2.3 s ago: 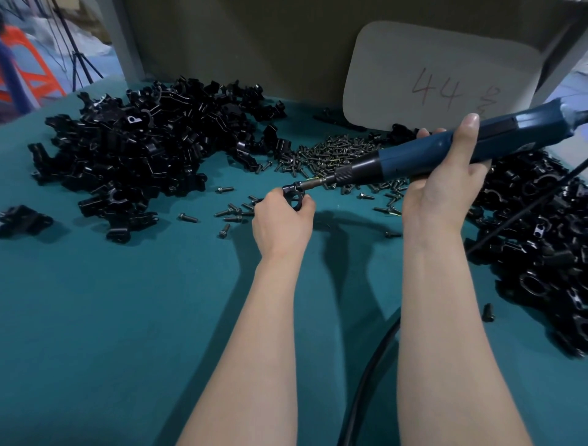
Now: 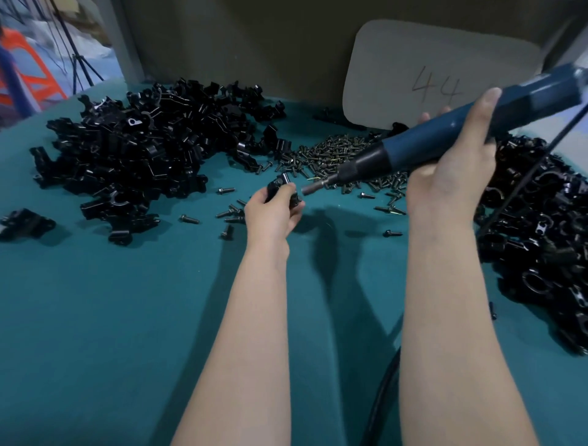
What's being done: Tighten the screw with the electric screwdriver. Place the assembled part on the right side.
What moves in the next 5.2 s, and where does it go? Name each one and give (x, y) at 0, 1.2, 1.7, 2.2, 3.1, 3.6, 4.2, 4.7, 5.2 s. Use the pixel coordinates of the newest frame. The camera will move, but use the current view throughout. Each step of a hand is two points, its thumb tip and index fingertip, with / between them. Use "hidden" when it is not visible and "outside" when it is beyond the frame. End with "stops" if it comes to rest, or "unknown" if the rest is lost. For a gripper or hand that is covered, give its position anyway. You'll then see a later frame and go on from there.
blue electric screwdriver: (441, 134) (419, 107) (399, 95) (381, 93) (362, 107) (399, 202) (387, 201) (381, 208) (381, 208)
black ring clamp with screws: (280, 190) (270, 190) (269, 188) (267, 188) (366, 256) (366, 256) (404, 270) (432, 204) outside
left hand: (292, 186)/(291, 187) (281, 182)/(285, 195) (278, 182)/(281, 190) (278, 182)/(280, 193) (281, 200)/(292, 209) (312, 193)/(320, 198) (384, 255)/(383, 243) (394, 188)/(411, 175) (573, 229)/(565, 229)
right hand: (478, 102)/(455, 111) (415, 65)/(426, 70) (369, 81)/(395, 67) (350, 84)/(383, 62) (340, 107)/(342, 84) (385, 173)/(440, 164) (378, 187)/(420, 180) (418, 187)/(407, 201) outside

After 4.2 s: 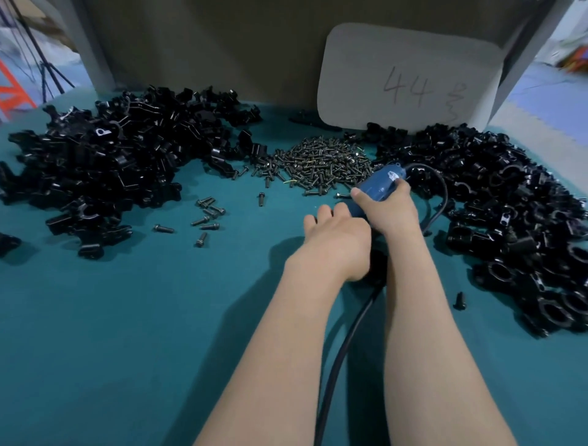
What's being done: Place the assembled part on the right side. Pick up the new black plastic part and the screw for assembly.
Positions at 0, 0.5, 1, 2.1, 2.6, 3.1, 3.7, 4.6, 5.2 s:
blue electric screwdriver: (363, 200) (351, 213) stops
black ring clamp with screws: (375, 268) (394, 203) (568, 245) hidden hidden hidden hidden hidden hidden
black plastic clamp half: hidden hidden hidden (225, 169) (232, 157) (367, 147) (427, 171) (346, 165) (289, 172)
black plastic mating clamp half: hidden hidden hidden hidden hidden hidden (447, 178) (370, 166) (309, 174)
left hand: (360, 253)/(359, 241) (364, 187)/(380, 174) (531, 219)/(525, 219) (193, 164)/(204, 165) (188, 167)/(190, 165) (364, 167)/(366, 159) (437, 163)/(437, 174) (359, 159)/(358, 160) (294, 164)/(278, 155)
right hand: (353, 187)/(393, 178) (387, 185)/(378, 200) (562, 223)/(551, 245) (225, 175)/(215, 158) (226, 160)/(229, 154) (379, 127)/(377, 132) (442, 187)/(460, 180) (380, 156)/(377, 150) (312, 165)/(318, 159)

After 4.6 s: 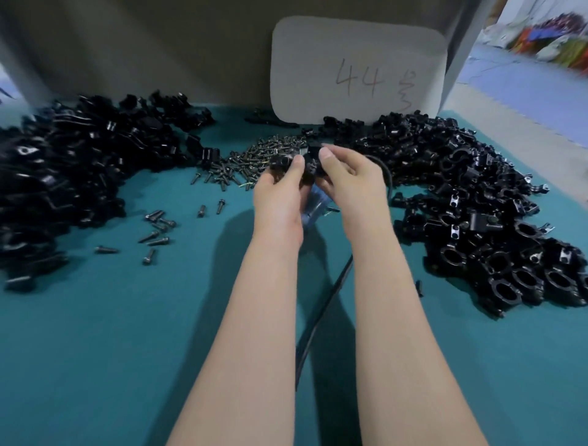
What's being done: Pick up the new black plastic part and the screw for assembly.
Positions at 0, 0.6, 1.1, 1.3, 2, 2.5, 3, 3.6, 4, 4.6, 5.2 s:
black plastic clamp half: (288, 166) (230, 178) (240, 185) (242, 188) (243, 189) (240, 176) (244, 171) (243, 174) (222, 190) (184, 189) (195, 189)
black plastic mating clamp half: (313, 165) (250, 178) (255, 181) (254, 189) (254, 186) (250, 177) (252, 171) (250, 173) (230, 195) (197, 192) (207, 191)
left hand: (300, 158)/(299, 160) (233, 170)/(217, 161) (237, 183)/(238, 171) (231, 190)/(241, 180) (232, 182)/(245, 176) (231, 171)/(240, 163) (258, 167)/(240, 152) (263, 166)/(250, 157) (217, 179)/(226, 188) (185, 186)/(197, 193) (195, 183)/(207, 190)
right hand: (321, 153)/(317, 147) (252, 169)/(257, 163) (261, 172)/(259, 160) (263, 184)/(252, 165) (261, 188)/(251, 173) (254, 167)/(248, 177) (264, 169)/(251, 173) (266, 172)/(255, 175) (284, 162)/(268, 161) (238, 195)/(241, 187) (265, 196)/(261, 191)

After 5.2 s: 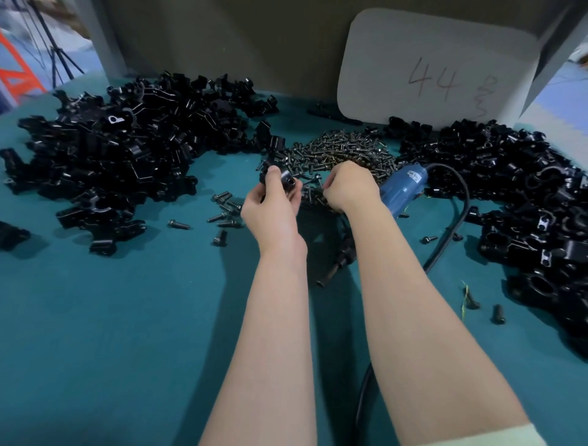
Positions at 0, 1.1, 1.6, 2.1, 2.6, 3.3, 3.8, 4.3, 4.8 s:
black plastic clamp half: (275, 176) (315, 165) (317, 165) (299, 169) (313, 172) (312, 174) (305, 177) stops
black plastic mating clamp half: (286, 179) (326, 162) (326, 163) (307, 167) (322, 166) (320, 170) (311, 179) stops
small metal screw: hidden hidden hidden (345, 170) (338, 166) (329, 160) (325, 167) (319, 168) (317, 170)
left hand: (276, 170)/(286, 178) (332, 161)/(319, 150) (337, 161)/(328, 146) (322, 163)/(310, 155) (320, 183)/(318, 157) (330, 168)/(327, 166) (328, 166)/(323, 171) (326, 162)/(303, 168) (319, 169)/(313, 182)
right hand: (332, 191)/(328, 186) (335, 177)/(331, 184) (342, 172)/(333, 185) (354, 158)/(335, 157) (317, 164)/(322, 155) (337, 156)/(327, 154) (333, 155)/(327, 153) (324, 160)/(324, 164) (320, 167)/(322, 165)

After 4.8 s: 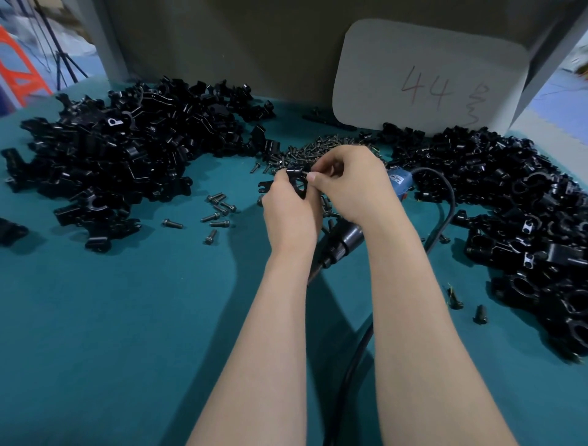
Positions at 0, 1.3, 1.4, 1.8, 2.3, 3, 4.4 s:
black plastic clamp half: (296, 179) (292, 183) (293, 182) (292, 183) (266, 175) (272, 178) (269, 172)
black plastic mating clamp half: (301, 184) (298, 186) (299, 186) (298, 185) (275, 180) (279, 182) (276, 166)
small metal screw: hidden hidden hidden hidden hidden (305, 193) (297, 180)
left hand: (308, 171)/(303, 184) (306, 170)/(298, 191) (305, 174)/(298, 188) (307, 168)/(296, 190) (271, 161)/(279, 173) (274, 162)/(283, 175) (289, 160)/(292, 171)
right hand: (309, 170)/(311, 168) (301, 161)/(306, 171) (305, 169)/(308, 170) (305, 163)/(307, 176) (303, 216)/(310, 207) (308, 198)/(306, 193) (302, 174)/(296, 171)

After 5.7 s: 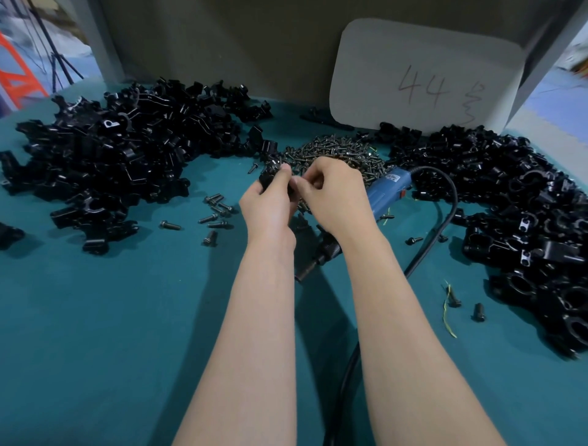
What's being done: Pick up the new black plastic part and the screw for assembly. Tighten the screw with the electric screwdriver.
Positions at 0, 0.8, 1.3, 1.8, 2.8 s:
blue electric screwdriver: (366, 213) (381, 168) (385, 176) (376, 186) (369, 190)
black plastic clamp half: (270, 175) (260, 184) (249, 189) (236, 187) (241, 187)
black plastic mating clamp half: (277, 170) (267, 182) (256, 185) (243, 183) (249, 183)
small metal screw: hidden (266, 170) (261, 169) (249, 170) (251, 169)
left hand: (288, 169)/(289, 180) (282, 175)/(277, 177) (265, 181)/(263, 187) (252, 178)/(252, 187) (258, 178)/(258, 185)
right hand: (292, 174)/(300, 183) (385, 151)/(391, 153) (384, 160)/(396, 163) (380, 147)/(380, 162) (365, 152)/(369, 164)

